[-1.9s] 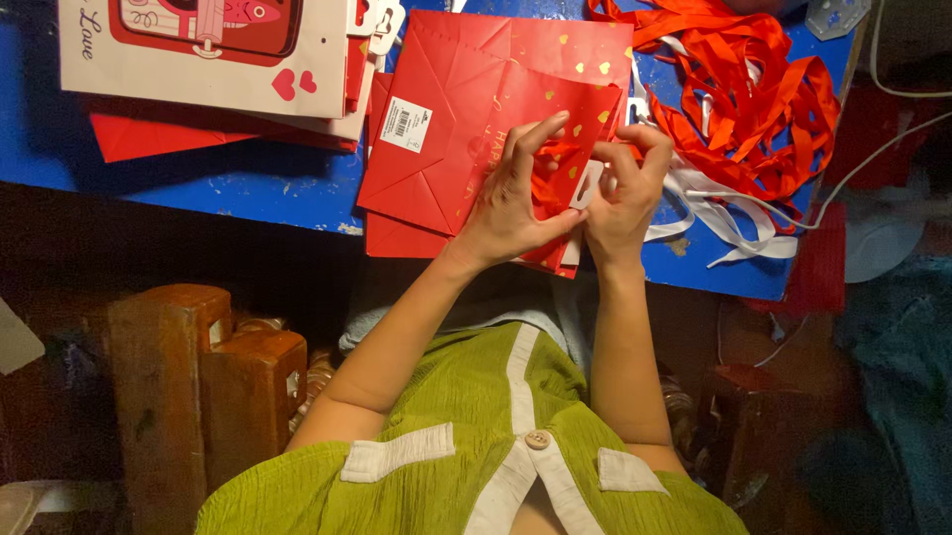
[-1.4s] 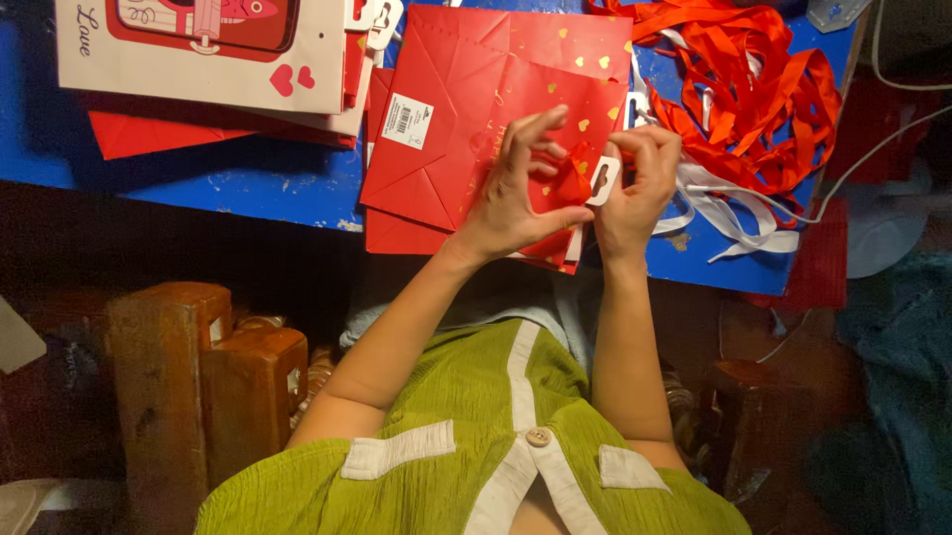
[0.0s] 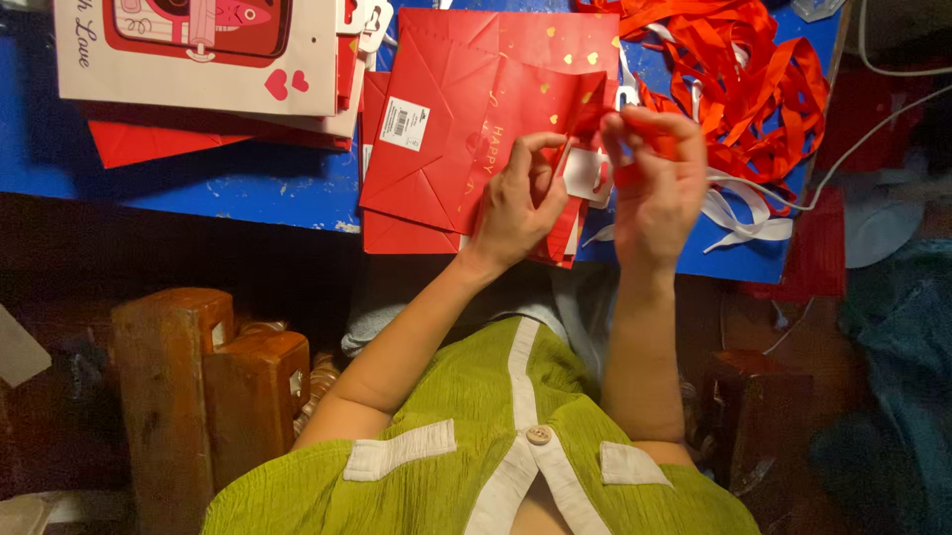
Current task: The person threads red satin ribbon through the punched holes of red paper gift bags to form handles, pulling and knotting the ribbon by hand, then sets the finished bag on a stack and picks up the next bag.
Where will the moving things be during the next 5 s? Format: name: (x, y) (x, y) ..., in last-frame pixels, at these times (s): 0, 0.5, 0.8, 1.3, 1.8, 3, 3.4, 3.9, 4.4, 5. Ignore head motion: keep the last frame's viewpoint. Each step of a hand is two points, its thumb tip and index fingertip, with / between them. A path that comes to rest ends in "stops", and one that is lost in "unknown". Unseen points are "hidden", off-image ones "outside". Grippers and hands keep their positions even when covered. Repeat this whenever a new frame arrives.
red Valentine's gift bag with gold hearts: (485, 152) (478, 129) (479, 132) (498, 158) (492, 137) (477, 131) stops
red satin ribbon: (625, 143) (597, 113) (596, 142) (604, 110) (593, 162) (590, 131) (585, 145) (588, 139) (597, 106) (599, 98)
red satin ribbon: hidden hidden hidden hidden hidden hidden hidden (661, 96) (649, 173) (628, 176)
left hand: (562, 183)/(554, 137) (527, 148)/(522, 103) (533, 156)/(534, 112) (552, 258)/(548, 261) (561, 199)/(558, 164) (538, 165)/(518, 168) (548, 165)/(533, 169) (545, 185)/(536, 167) (538, 192)/(542, 151) (550, 177)/(550, 161)
right hand: (644, 148)/(648, 120) (544, 206)/(526, 177) (626, 184)/(648, 116) (617, 182)/(623, 170) (583, 181)/(632, 120) (601, 153)/(588, 129) (636, 106)/(647, 100) (634, 84)/(644, 84) (563, 177)/(565, 166) (571, 179)/(568, 161)

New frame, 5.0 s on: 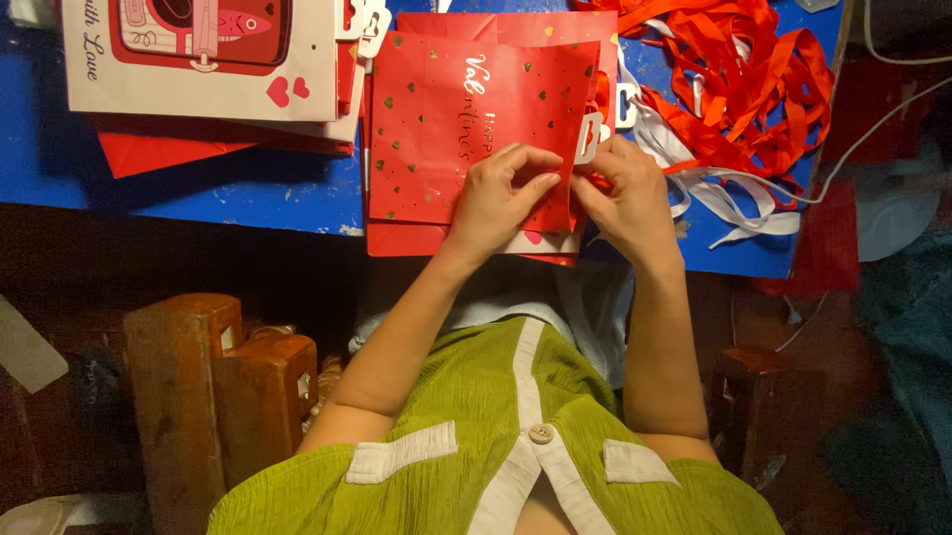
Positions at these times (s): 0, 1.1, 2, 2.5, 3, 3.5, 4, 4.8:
red satin ribbon: (632, 172) (559, 155) (524, 148) (509, 148) (485, 154) (533, 160) (517, 190) (575, 247)
left hand: (553, 176)/(553, 160) (552, 172)/(547, 139) (546, 160)/(545, 158) (551, 162)/(549, 155) (544, 155)/(544, 158) (526, 142)/(528, 153) (527, 142)/(523, 132) (576, 193)/(600, 153)
right hand: (574, 178)/(571, 159) (577, 186)/(581, 177) (577, 184)/(581, 177) (578, 185)/(583, 176) (586, 179)/(585, 177) (587, 172)/(592, 159) (579, 175)/(596, 150) (567, 187)/(575, 164)

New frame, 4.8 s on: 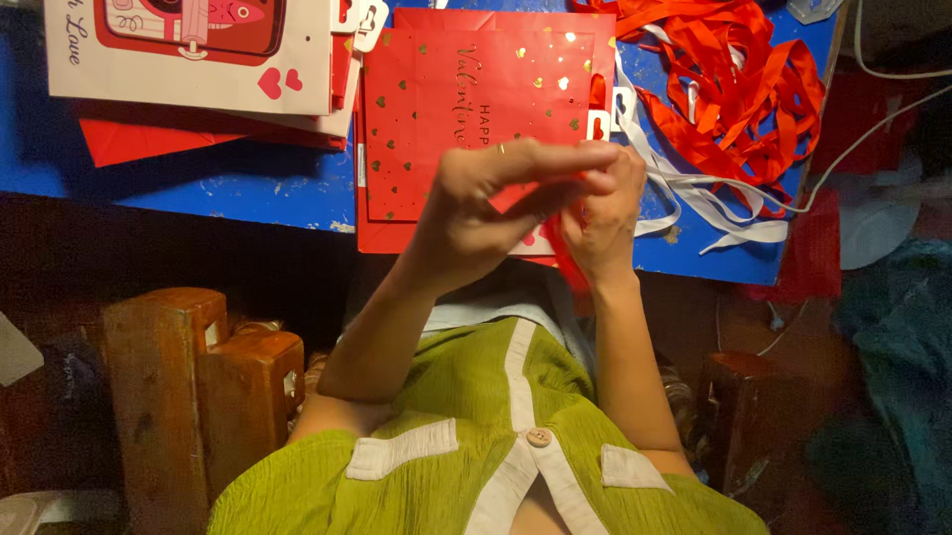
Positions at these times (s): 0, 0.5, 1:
red satin ribbon: (565, 250) (535, 142) (512, 167)
left hand: (568, 196)/(592, 157) (551, 153)/(548, 132) (527, 124)/(532, 99)
right hand: (559, 188)/(568, 166) (562, 188)/(557, 164) (571, 179)/(611, 124)

